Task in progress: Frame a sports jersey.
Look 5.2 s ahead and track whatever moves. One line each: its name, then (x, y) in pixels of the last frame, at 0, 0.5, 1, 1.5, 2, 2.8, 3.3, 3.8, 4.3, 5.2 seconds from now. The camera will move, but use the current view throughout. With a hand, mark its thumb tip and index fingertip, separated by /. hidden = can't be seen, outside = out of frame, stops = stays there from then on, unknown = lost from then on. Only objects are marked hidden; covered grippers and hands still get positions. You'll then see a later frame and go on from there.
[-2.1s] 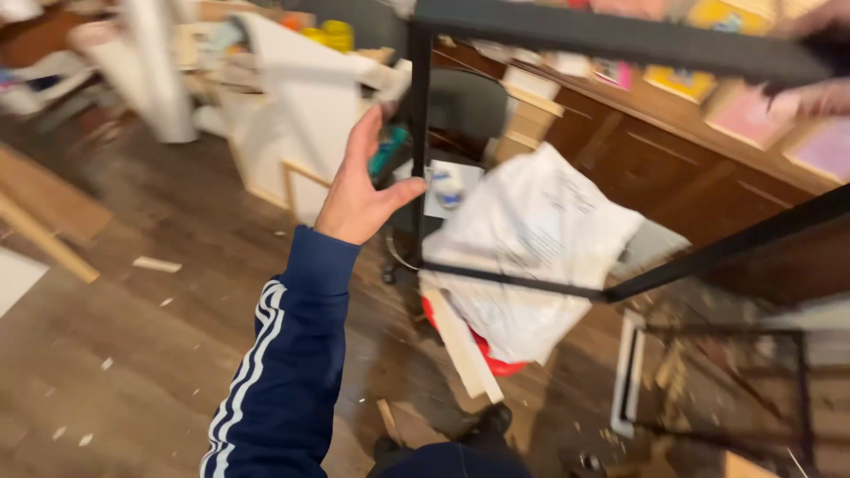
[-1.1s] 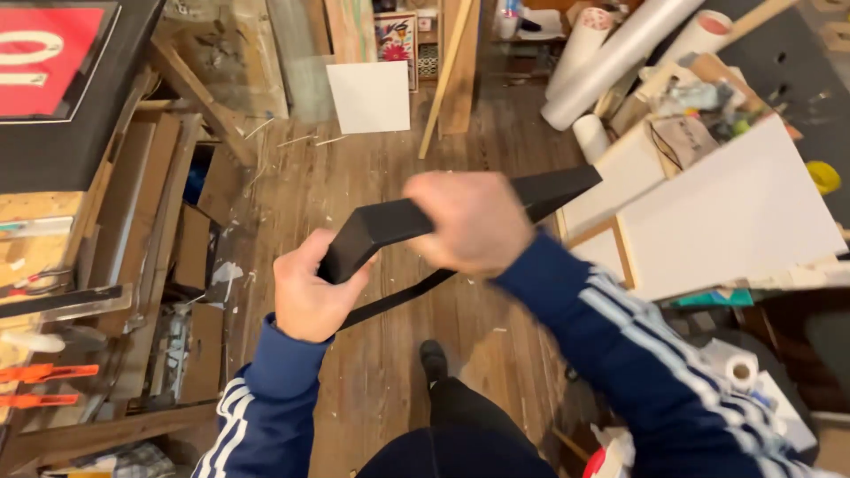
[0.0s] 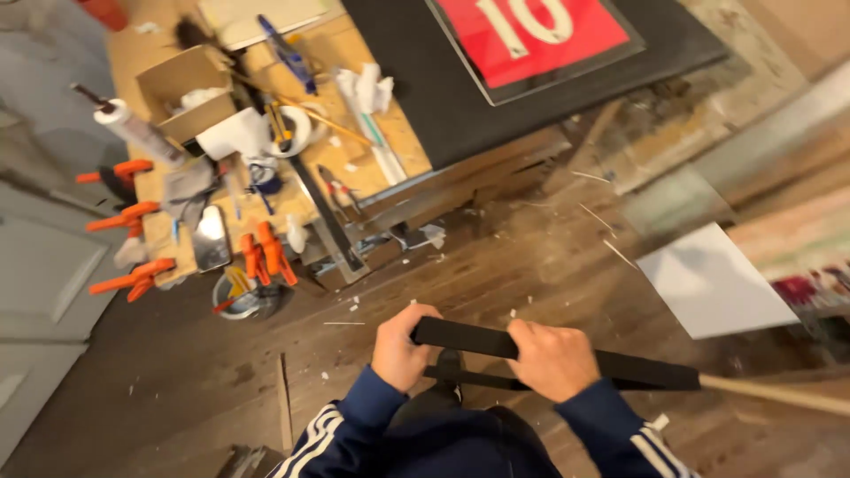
black rectangular picture frame: (531, 361) (470, 307) (423, 318) (411, 329) (382, 328) (374, 330) (420, 351) (430, 348) (411, 354) (462, 317)
grey cleaning cloth: (190, 186) (190, 186) (190, 186) (190, 186) (175, 137) (514, 212) (493, 243) (462, 297) (531, 225) (490, 287)
left hand: (433, 335)/(438, 316) (363, 338)/(361, 320) (436, 321)/(434, 307) (430, 335)/(425, 332) (409, 341)/(405, 343) (389, 326)/(379, 317) (430, 348)/(418, 335) (436, 337)/(431, 330) (422, 344)/(415, 342) (392, 378)/(380, 378)
right hand: (508, 350)/(521, 339) (574, 289)/(577, 275) (519, 272)/(501, 227) (296, 192)/(274, 174) (225, 135)/(216, 128) (547, 205)/(537, 198) (514, 244)/(499, 228) (492, 300)/(480, 292) (550, 237)/(540, 208) (487, 299)/(471, 281)

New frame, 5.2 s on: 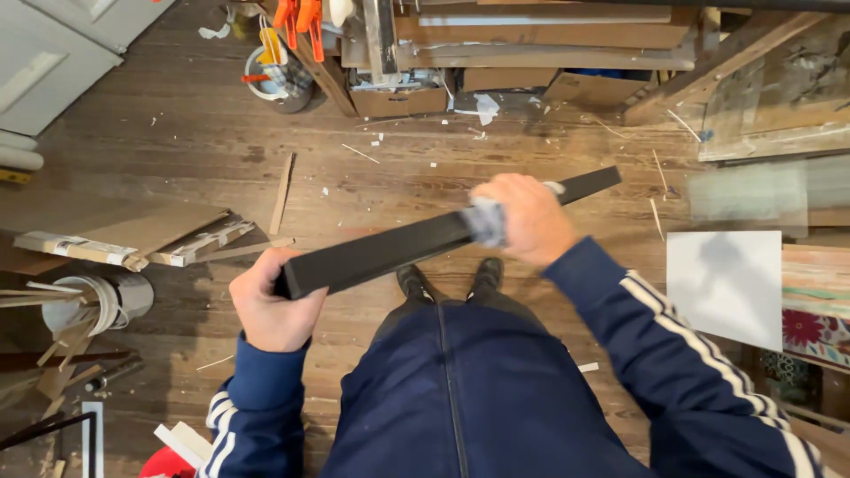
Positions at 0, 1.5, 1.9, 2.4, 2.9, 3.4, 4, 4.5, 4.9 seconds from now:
black rectangular picture frame: (438, 236) (344, 266) (397, 246) (416, 246) (447, 228) (380, 246) (358, 261) (412, 254) (444, 250)
grey cleaning cloth: (487, 222) (452, 257) (500, 188) (495, 225) (425, 249) (538, 182) (447, 256) (433, 252) (459, 245)
left hand: (324, 268)/(309, 261) (326, 263)/(332, 248) (394, 254)/(392, 236) (343, 263)/(331, 250) (356, 259)/(338, 243) (266, 271)/(247, 263) (367, 249)/(370, 233) (397, 255)/(388, 235) (324, 271)/(310, 251)
right hand: (479, 229)/(471, 199) (463, 241)/(445, 213) (496, 211)/(479, 182) (487, 231)/(474, 201) (449, 229)/(445, 200) (537, 179)/(525, 163) (476, 241)/(453, 204) (417, 268)/(417, 224) (448, 249)/(456, 211)

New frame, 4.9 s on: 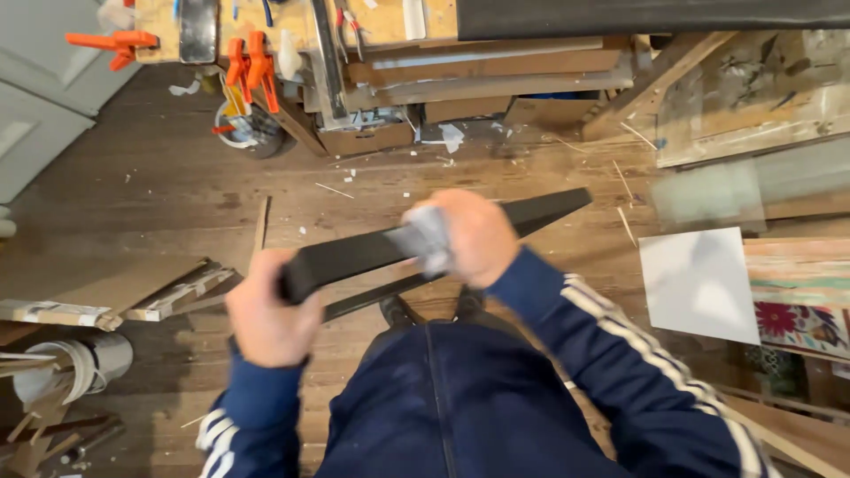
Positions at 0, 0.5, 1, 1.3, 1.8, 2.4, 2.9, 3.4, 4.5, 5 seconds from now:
black rectangular picture frame: (418, 255) (445, 235) (363, 276) (413, 251) (468, 238) (348, 263) (347, 264) (427, 254) (431, 238) (396, 246)
grey cleaning cloth: (425, 240) (408, 246) (530, 209) (500, 211) (431, 243) (539, 212) (444, 248) (420, 249) (422, 228) (484, 197)
left hand: (304, 281)/(289, 262) (301, 291)/(283, 268) (254, 292)/(237, 275) (292, 275)/(273, 256) (319, 270)/(304, 251) (188, 292)/(164, 291) (371, 279)/(371, 259) (404, 267)/(395, 245) (373, 253)/(357, 236) (325, 287)/(309, 269)
right hand: (422, 253)/(427, 216) (444, 227)/(438, 209) (511, 223)/(512, 202) (510, 223)/(502, 195) (446, 238)/(439, 222) (563, 219)/(549, 190) (460, 264)/(455, 222) (422, 295)/(411, 206) (453, 263)/(430, 201) (475, 216)/(466, 177)

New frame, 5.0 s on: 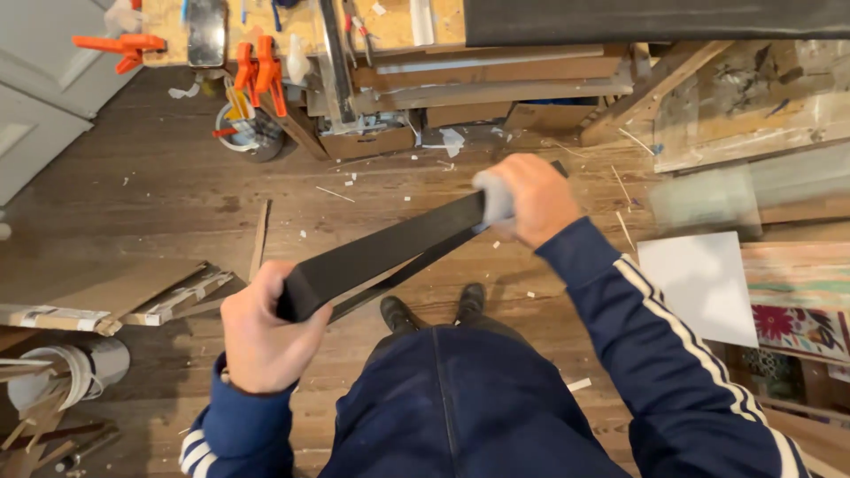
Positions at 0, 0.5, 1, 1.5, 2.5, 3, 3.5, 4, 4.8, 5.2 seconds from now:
black rectangular picture frame: (405, 252) (399, 260) (437, 266) (442, 267) (379, 285) (375, 288) (403, 286) (402, 261) (359, 271) (408, 246)
grey cleaning cloth: (494, 200) (536, 172) (420, 283) (441, 271) (519, 230) (531, 237) (515, 238) (556, 216) (568, 239) (542, 201)
left hand: (333, 295)/(317, 277) (311, 324)/(292, 302) (360, 297)/(349, 279) (324, 316)/(298, 284) (260, 328)/(237, 314) (253, 330)/(231, 316) (277, 329)/(260, 309) (287, 313)/(271, 291) (140, 289)/(138, 316) (204, 184)/(195, 177)
right hand: (484, 220)/(477, 181) (510, 192)/(506, 167) (448, 247)/(442, 225) (459, 250)/(447, 226) (520, 233)/(513, 199) (518, 252)/(520, 203) (511, 259)/(491, 196) (603, 165)/(536, 136) (614, 228)/(558, 178) (550, 163)/(534, 154)

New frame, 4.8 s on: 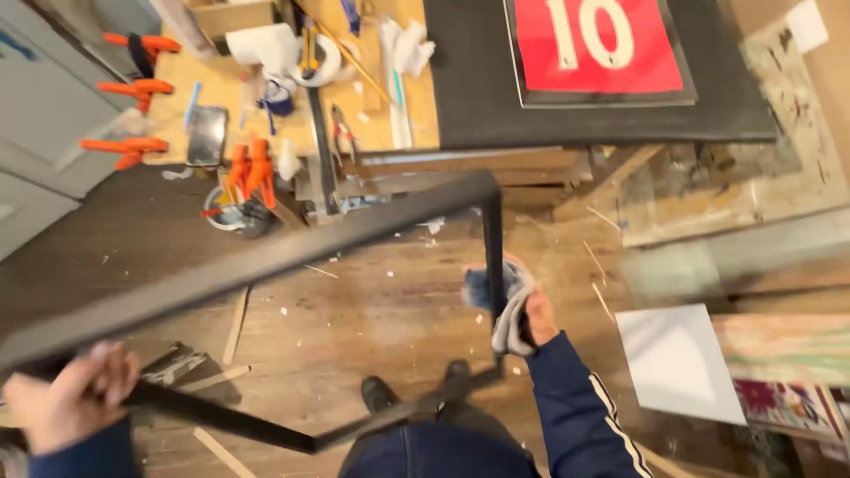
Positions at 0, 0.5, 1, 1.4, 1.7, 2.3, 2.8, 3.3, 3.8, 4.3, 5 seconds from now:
black rectangular picture frame: (319, 332) (368, 315) (401, 312) (428, 239) (460, 186) (477, 218) (365, 268) (361, 245) (393, 222) (378, 236) (276, 325)
grey cleaning cloth: (505, 303) (488, 274) (523, 363) (534, 361) (528, 331) (608, 291) (513, 237) (515, 216) (548, 243) (512, 295) (444, 357)
left hand: (105, 351)/(96, 379) (183, 257)/(176, 251) (300, 366)/(294, 377) (287, 353)/(289, 333) unknown
right hand: (538, 291)/(494, 252) (490, 242)/(479, 235) (522, 341)/(523, 336) (542, 344)/(547, 333) (553, 318)/(545, 302) (654, 277)/(629, 246) (532, 207)/(509, 207) (537, 187)/(515, 182) (575, 216)/(557, 208) (530, 273)/(527, 254) (442, 350)/(453, 307)

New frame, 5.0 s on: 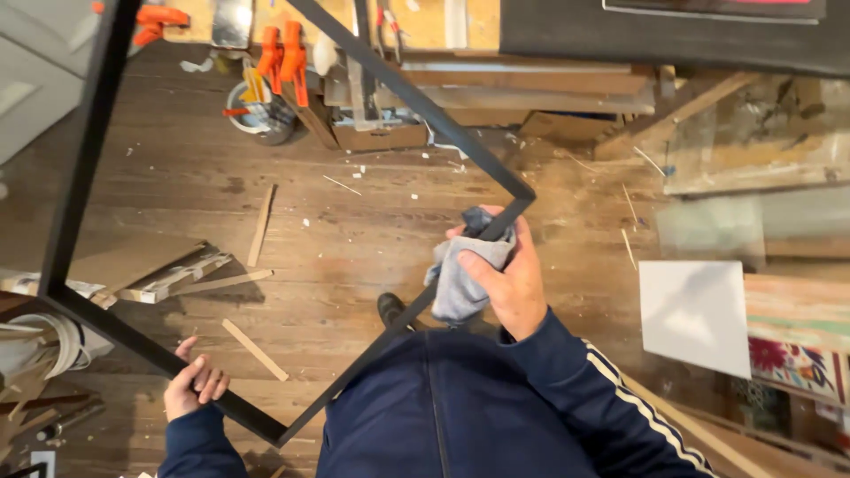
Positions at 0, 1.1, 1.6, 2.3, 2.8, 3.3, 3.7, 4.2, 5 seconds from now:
black rectangular picture frame: (279, 219) outside outside outside outside outside outside outside outside
grey cleaning cloth: (465, 268) outside outside outside outside outside stops
left hand: (196, 360)/(192, 337) outside outside outside outside outside outside outside outside
right hand: (465, 259)/(482, 213) outside unknown

